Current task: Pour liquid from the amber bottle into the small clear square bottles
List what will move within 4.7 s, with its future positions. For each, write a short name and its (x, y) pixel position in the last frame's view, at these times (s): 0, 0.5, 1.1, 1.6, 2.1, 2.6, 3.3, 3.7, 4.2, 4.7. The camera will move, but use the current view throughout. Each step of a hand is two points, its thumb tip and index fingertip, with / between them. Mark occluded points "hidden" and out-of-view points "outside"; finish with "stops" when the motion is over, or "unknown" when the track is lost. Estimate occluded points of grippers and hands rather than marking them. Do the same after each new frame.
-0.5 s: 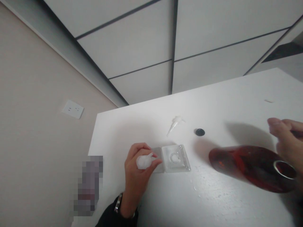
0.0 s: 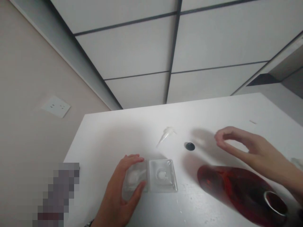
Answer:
amber bottle: (242, 192) (242, 192) (242, 192) (242, 192) (220, 186) (198, 176) stops
black bottle cap: (190, 146) (190, 146) (190, 146) (190, 146) (190, 146) (190, 146) (237, 168) (215, 181) (208, 181) (200, 173)
small clear square bottle: (136, 177) (139, 178) (143, 174) (144, 173) (135, 172) (133, 177) (132, 175) (136, 172) (135, 174) (136, 170)
white pump top with tube: (167, 133) (179, 132) (170, 171) (162, 177) (162, 174) stops
left hand: (141, 178)/(140, 160) (154, 193)/(138, 151) (155, 190)/(143, 146) (150, 187)/(147, 155) (142, 181)/(139, 149) (142, 185)/(137, 150) (145, 184)/(135, 147) (144, 181)/(137, 146) (145, 183)/(138, 147) (146, 181)/(139, 145)
right hand: (212, 140)/(215, 143) (174, 136)/(170, 136) (173, 189)/(174, 193) (177, 193)/(157, 174) (212, 203)/(211, 160) (210, 158)/(197, 133) (227, 172)/(231, 157) (204, 187)/(207, 178) (198, 188)/(199, 171) (204, 185)/(189, 166)

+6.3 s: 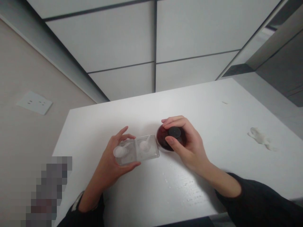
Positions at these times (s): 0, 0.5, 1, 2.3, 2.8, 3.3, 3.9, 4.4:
small clear square bottle: (126, 153) (127, 149) (128, 149) (128, 148) (128, 149) (127, 141) (127, 142) (122, 144)
crumpled white tissue: (260, 138) (261, 141) (262, 144) (151, 176) (214, 150) (268, 138) stops
left hand: (139, 160)/(127, 128) (139, 156)/(127, 125) (141, 157)/(129, 124) (142, 156)/(129, 124) (140, 157)/(127, 126) (140, 149)/(126, 119) (139, 148)/(124, 122) (133, 149)/(113, 126)
right hand: (163, 140)/(165, 131) (257, 142)/(246, 130) (255, 153)/(252, 136) outside/(145, 189) (213, 182)/(214, 155) (246, 146)/(256, 120) (164, 139)/(163, 122) (176, 131)/(170, 123)

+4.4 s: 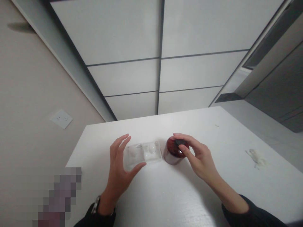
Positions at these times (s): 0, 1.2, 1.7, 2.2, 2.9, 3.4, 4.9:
black bottle cap: (180, 143) (178, 142) (179, 142) (192, 132) (196, 153) stops
white pump top with tube: (133, 151) (133, 151) (133, 151) (133, 151) (132, 150) (125, 145) (122, 144)
left hand: (145, 160)/(132, 139) (167, 162)/(180, 150) (166, 161)/(179, 150) (166, 161)/(179, 150) (134, 152)/(133, 141) (130, 148)/(127, 134) (127, 146)/(122, 133)
right hand: (179, 146)/(174, 139) (179, 144)/(166, 140) (181, 143)/(167, 145) (192, 136)/(188, 133) (203, 157)/(199, 152) (212, 163)/(209, 161) (218, 163)/(214, 162)

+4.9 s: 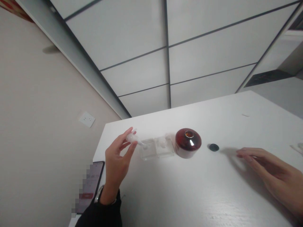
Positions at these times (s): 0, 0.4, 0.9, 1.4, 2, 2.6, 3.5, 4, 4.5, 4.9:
white pump top with tube: (132, 138) (125, 133) (133, 136) hidden hidden hidden hidden hidden (141, 134) (141, 134)
white pump top with tube: (162, 142) (162, 142) (162, 142) (158, 137) (157, 135) (154, 134) (146, 123) (151, 128) (154, 127) (154, 127)
left hand: (137, 140)/(132, 129) (129, 132)/(125, 125) (137, 137)/(135, 131) (164, 141)/(163, 126) (161, 138)/(165, 127) (158, 138)/(161, 127) (150, 124)/(148, 122) (154, 127)/(154, 127) (154, 155)/(150, 137) (158, 154)/(155, 136)
right hand: (242, 159)/(237, 157) (242, 159)/(238, 157) (240, 159)/(234, 157) (240, 157)/(232, 156) (238, 157)/(230, 156) (238, 158)/(230, 157) (237, 159)/(228, 158) (238, 159)/(230, 159) (260, 153)/(275, 178) (266, 152)/(280, 178)

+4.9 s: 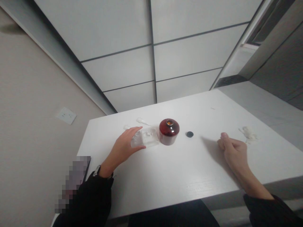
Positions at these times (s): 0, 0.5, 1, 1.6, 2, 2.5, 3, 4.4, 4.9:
amber bottle: (169, 132) (169, 132) (169, 132) (170, 132) (186, 157) (178, 167) (183, 174) (167, 165) (165, 162)
small clear square bottle: (137, 139) (136, 141) (132, 154) (135, 155) (135, 160) (139, 166) (143, 168) (137, 166) (138, 163)
left hand: (145, 145)/(142, 128) (143, 148)/(137, 127) (138, 160)/(126, 139) (137, 163)/(129, 143) (138, 169)/(132, 153) (143, 176)/(140, 159) (147, 183)/(140, 156) (142, 180)/(130, 155) (141, 177)/(132, 143)
right hand: (221, 133)/(230, 151) (216, 138)/(221, 154) (215, 138)/(216, 145) (169, 139)/(175, 118) (185, 166)/(189, 145) (173, 173)/(176, 152) (177, 182)/(174, 159) (166, 175)/(165, 153) (164, 176)/(164, 153)

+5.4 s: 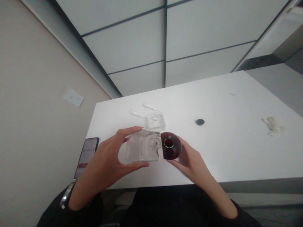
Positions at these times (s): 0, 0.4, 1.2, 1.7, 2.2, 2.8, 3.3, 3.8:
left hand: (147, 161)/(140, 129) (150, 161)/(144, 129) (149, 161)/(148, 129) (151, 162)/(151, 128) stops

